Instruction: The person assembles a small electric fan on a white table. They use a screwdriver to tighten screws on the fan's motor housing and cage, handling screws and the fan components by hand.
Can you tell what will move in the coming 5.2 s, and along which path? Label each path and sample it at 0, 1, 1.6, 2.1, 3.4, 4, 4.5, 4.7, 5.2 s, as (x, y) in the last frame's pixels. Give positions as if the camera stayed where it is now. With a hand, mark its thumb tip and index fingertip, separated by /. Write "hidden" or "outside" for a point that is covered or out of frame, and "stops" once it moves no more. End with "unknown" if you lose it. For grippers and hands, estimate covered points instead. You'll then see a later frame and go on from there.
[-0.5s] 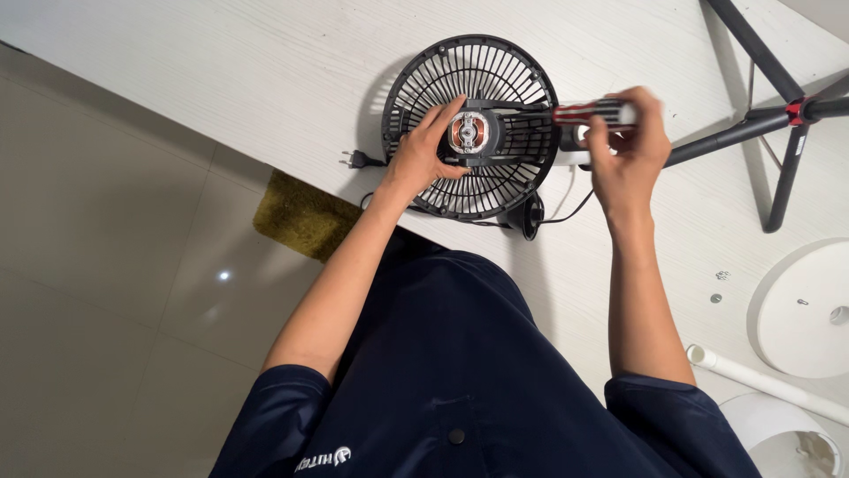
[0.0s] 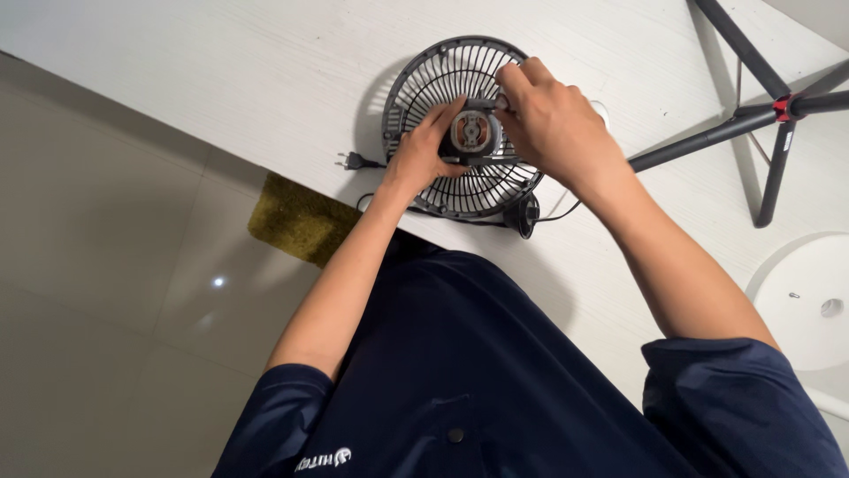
red-handled screwdriver: (504, 101) (559, 120) (529, 254) (483, 265) (468, 257) (464, 253) (458, 253) (460, 253) (550, 221)
small electric fan with black cage: (472, 129) (458, 140) (459, 144) (459, 144) (453, 146) (447, 142) (445, 140) (442, 139) (437, 140)
left hand: (464, 174)/(463, 97) (462, 184)/(453, 101) (468, 210)/(458, 193) (466, 211)/(459, 193) (447, 180)/(444, 117) (448, 178)/(444, 116) (448, 175)/(442, 114) (448, 177)/(443, 114) (450, 189)/(446, 118)
right hand: (498, 115)/(509, 88) (594, 110)/(618, 99) (571, 294)/(571, 283) (482, 297)/(492, 263) (461, 281)/(478, 253) (458, 279)/(472, 253) (456, 276)/(465, 249) (457, 280)/(468, 253) (540, 284)/(552, 259)

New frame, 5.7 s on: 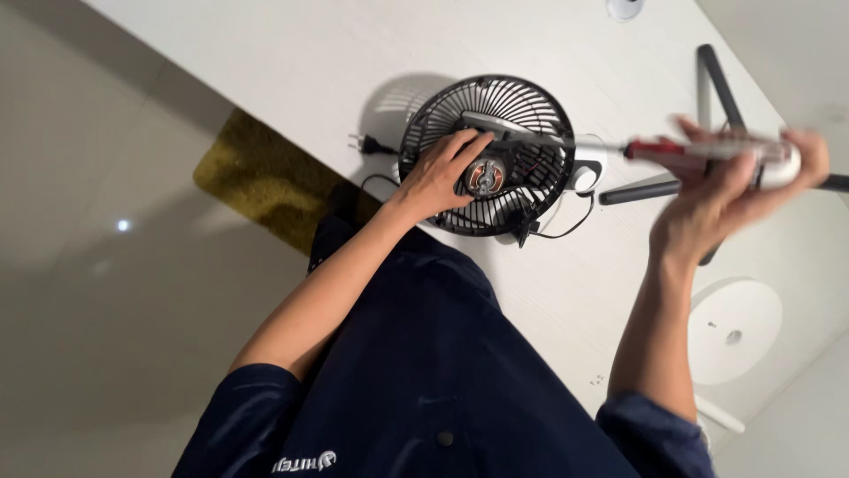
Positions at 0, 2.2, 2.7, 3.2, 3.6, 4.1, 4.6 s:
red-handled screwdriver: (639, 150) hidden (602, 61) (594, 229) (538, 189) (530, 177) (521, 171)
small electric fan with black cage: (488, 158) (490, 168) (488, 167) (519, 140) (527, 143) stops
left hand: (471, 200)/(489, 135) (476, 213)/(494, 151) (479, 214)/(482, 146) (467, 200)/(471, 165) (466, 199)/(461, 183) stops

